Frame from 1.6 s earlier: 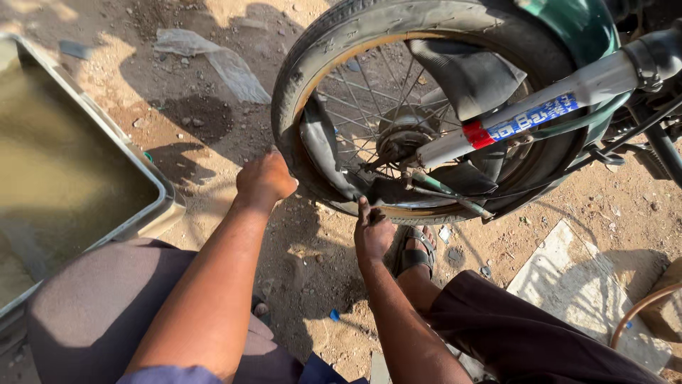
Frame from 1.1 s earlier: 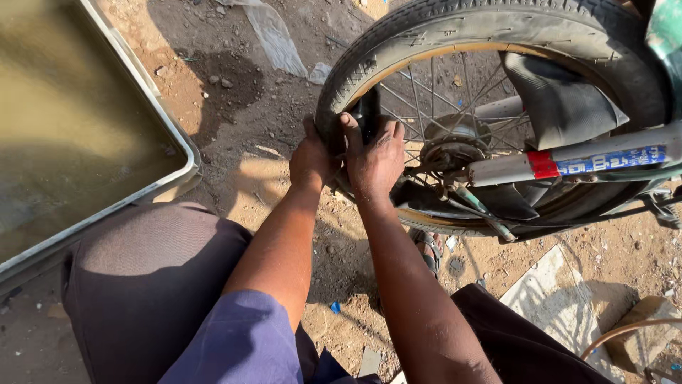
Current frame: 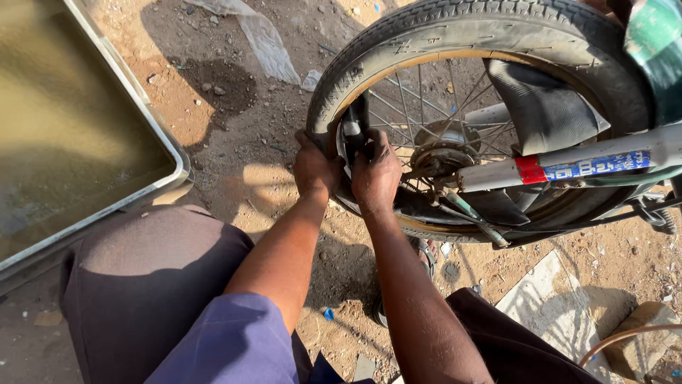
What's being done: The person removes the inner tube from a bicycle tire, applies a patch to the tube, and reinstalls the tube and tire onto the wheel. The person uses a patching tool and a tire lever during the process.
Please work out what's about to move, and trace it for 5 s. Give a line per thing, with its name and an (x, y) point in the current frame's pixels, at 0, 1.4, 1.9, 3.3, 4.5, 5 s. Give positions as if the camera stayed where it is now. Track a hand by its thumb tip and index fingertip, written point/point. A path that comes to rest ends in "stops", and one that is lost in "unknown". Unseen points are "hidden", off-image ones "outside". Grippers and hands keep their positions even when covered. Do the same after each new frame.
spoked motorcycle wheel with tire: (474, 119) (459, 128) (443, 131) (444, 131) (448, 143) (457, 146)
black rubber inner tube: (405, 194) (418, 184) (397, 189) (400, 189) (406, 213) (396, 211)
left hand: (339, 161)/(304, 137) (340, 111)/(315, 46) (330, 170)/(294, 138) (340, 126)/(298, 81) (335, 133)/(302, 81) (376, 82)/(349, 38)
right hand: (364, 151)/(368, 131) (371, 171)/(385, 143) (361, 179)/(362, 167) (375, 210)/(387, 202) (441, 229)/(449, 223) (359, 241)/(373, 209)

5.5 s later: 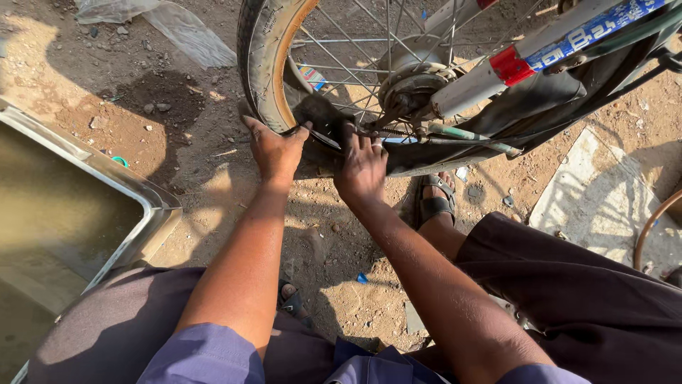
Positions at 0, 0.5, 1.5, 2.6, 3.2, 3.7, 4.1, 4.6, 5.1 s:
spoked motorcycle wheel with tire: (410, 73) (410, 86) (421, 81) (408, 94) (411, 98) (392, 102) (398, 96) (403, 101) (403, 104)
black rubber inner tube: (389, 157) (382, 153) (396, 141) (381, 141) (396, 142) (390, 154) (379, 151) stops
left hand: (307, 126)/(245, 115) (317, 132)/(277, 113) (313, 72)/(258, 24) (319, 140)/(285, 112) (296, 113)/(248, 45) (285, 124)/(278, 106) (302, 128)/(282, 113) (271, 124)/(288, 108) (318, 137)/(282, 111)
right hand: (373, 141)/(370, 132) (332, 156)/(318, 143) (352, 119)/(359, 100) (324, 149)/(307, 126) (310, 108)/(302, 47) (325, 136)/(343, 106) (326, 134)/(322, 94) (324, 122)/(329, 104) (331, 137)/(334, 119)

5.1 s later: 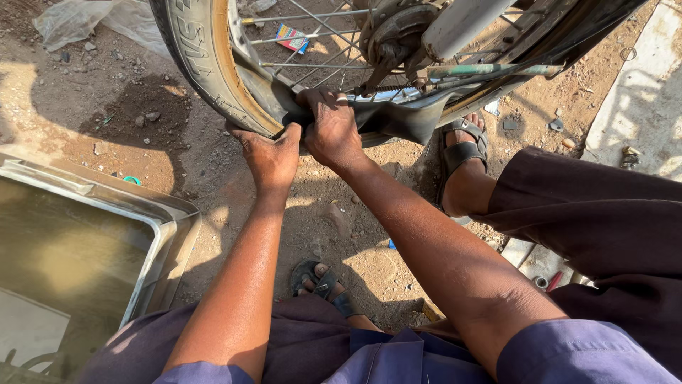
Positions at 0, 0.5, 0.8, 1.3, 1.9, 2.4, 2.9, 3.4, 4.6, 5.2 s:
spoked motorcycle wheel with tire: (378, 51) (371, 53) (364, 42) (358, 44) (349, 15) (320, 22) (340, 20) (354, 7) (345, 18) (358, 31)
black rubber inner tube: (368, 117) (392, 114) (379, 111) (363, 113) (367, 115) (359, 128) (345, 109) (363, 112) hidden hidden
left hand: (292, 125)/(245, 108) (295, 120)/(247, 99) (279, 100)/(221, 92) (334, 118)/(309, 90) (335, 111)/(341, 83) (345, 146)/(352, 127) (304, 118)/(301, 102) (339, 123)/(351, 108) (301, 134)/(317, 104) (315, 133)/(302, 116)
right hand: (309, 119)/(305, 97) (294, 111)/(248, 80) (271, 117)/(256, 77) (390, 142)/(388, 125) (387, 139)/(383, 123) (382, 139)/(381, 127) (391, 135)/(373, 102) (386, 129)/(373, 116) (436, 121)/(432, 84) (420, 131)/(417, 111)

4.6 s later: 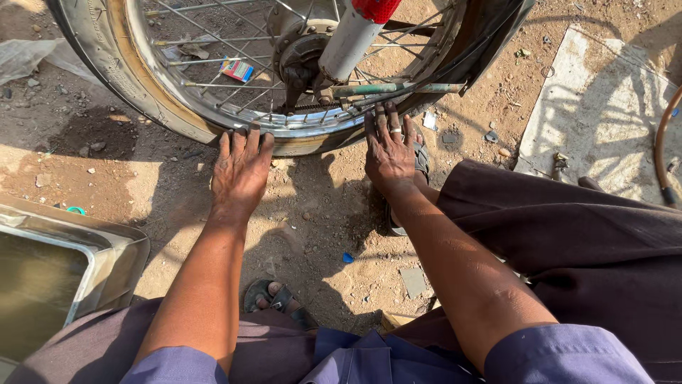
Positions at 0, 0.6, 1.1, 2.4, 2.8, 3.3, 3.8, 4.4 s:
spoked motorcycle wheel with tire: (288, 59) (301, 70) (314, 65) (314, 38) (312, 42) (319, 48) (310, 45) (301, 52)
left hand: (253, 163)/(266, 134) (266, 161)/(253, 146) (284, 124)/(305, 137) (198, 130)/(198, 134) (155, 71)/(121, 69) (163, 72)/(123, 60) (161, 72)/(110, 56) (171, 100)/(92, 31)
right hand: (380, 146)/(372, 113) (367, 156)/(364, 137) (329, 184)/(325, 157) (283, 161)/(291, 132) (291, 138)/(304, 122) (281, 121)/(286, 114) (265, 110)/(265, 111) (197, 52)/(190, 66)

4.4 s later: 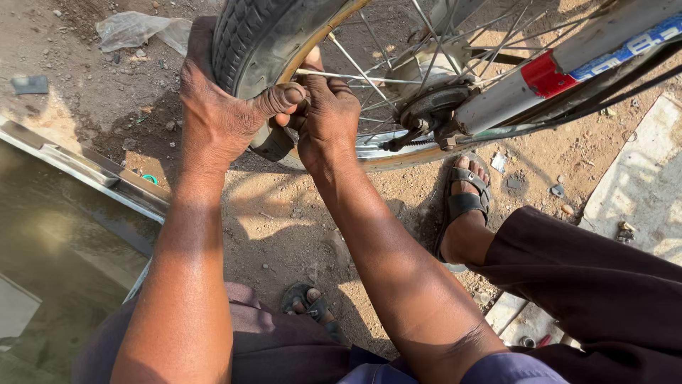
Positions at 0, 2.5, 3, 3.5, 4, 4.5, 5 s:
spoked motorcycle wheel with tire: (416, 80) (339, 54) (328, 62) (318, 69) (379, 88) (379, 66) (362, 84)
left hand: (300, 102)/(241, 24) (314, 140)/(270, 63) unknown
right hand: (314, 58)/(301, 68) (521, 289)/(514, 288) (505, 293)/(503, 286) (538, 290)/(530, 285) (435, 222)/(426, 205) (276, 123)/(274, 123) (275, 121)/(274, 127)

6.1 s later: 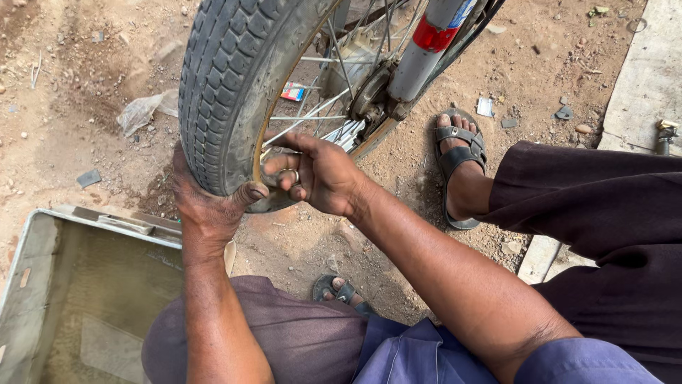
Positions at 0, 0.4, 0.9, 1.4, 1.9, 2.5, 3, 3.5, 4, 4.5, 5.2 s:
spoked motorcycle wheel with tire: (318, 94) (315, 96) (316, 98) (316, 95) (313, 97) (318, 89) (308, 92) (347, 78) (406, 82) (392, 66) (429, 78)
left hand: (268, 195)/(195, 131) (266, 199)/(205, 134) (269, 198)/(188, 137) (267, 197)/(187, 140) (269, 200)/(184, 140) (268, 189)/(182, 132) (309, 117)/(186, 36) (301, 138)/(209, 60) (246, 35)/(244, 66) (178, 38)/(196, 60) (395, 44)/(275, 29)
right hand: (299, 133)/(282, 152) (298, 136)/(279, 148) (298, 137)/(285, 155) (295, 138)/(275, 153) (294, 140)/(282, 161) (275, 209)/(283, 161) (266, 207)/(246, 164) (246, 183)/(245, 152) (354, 34)/(279, 35) (299, 45)/(247, 45) outside

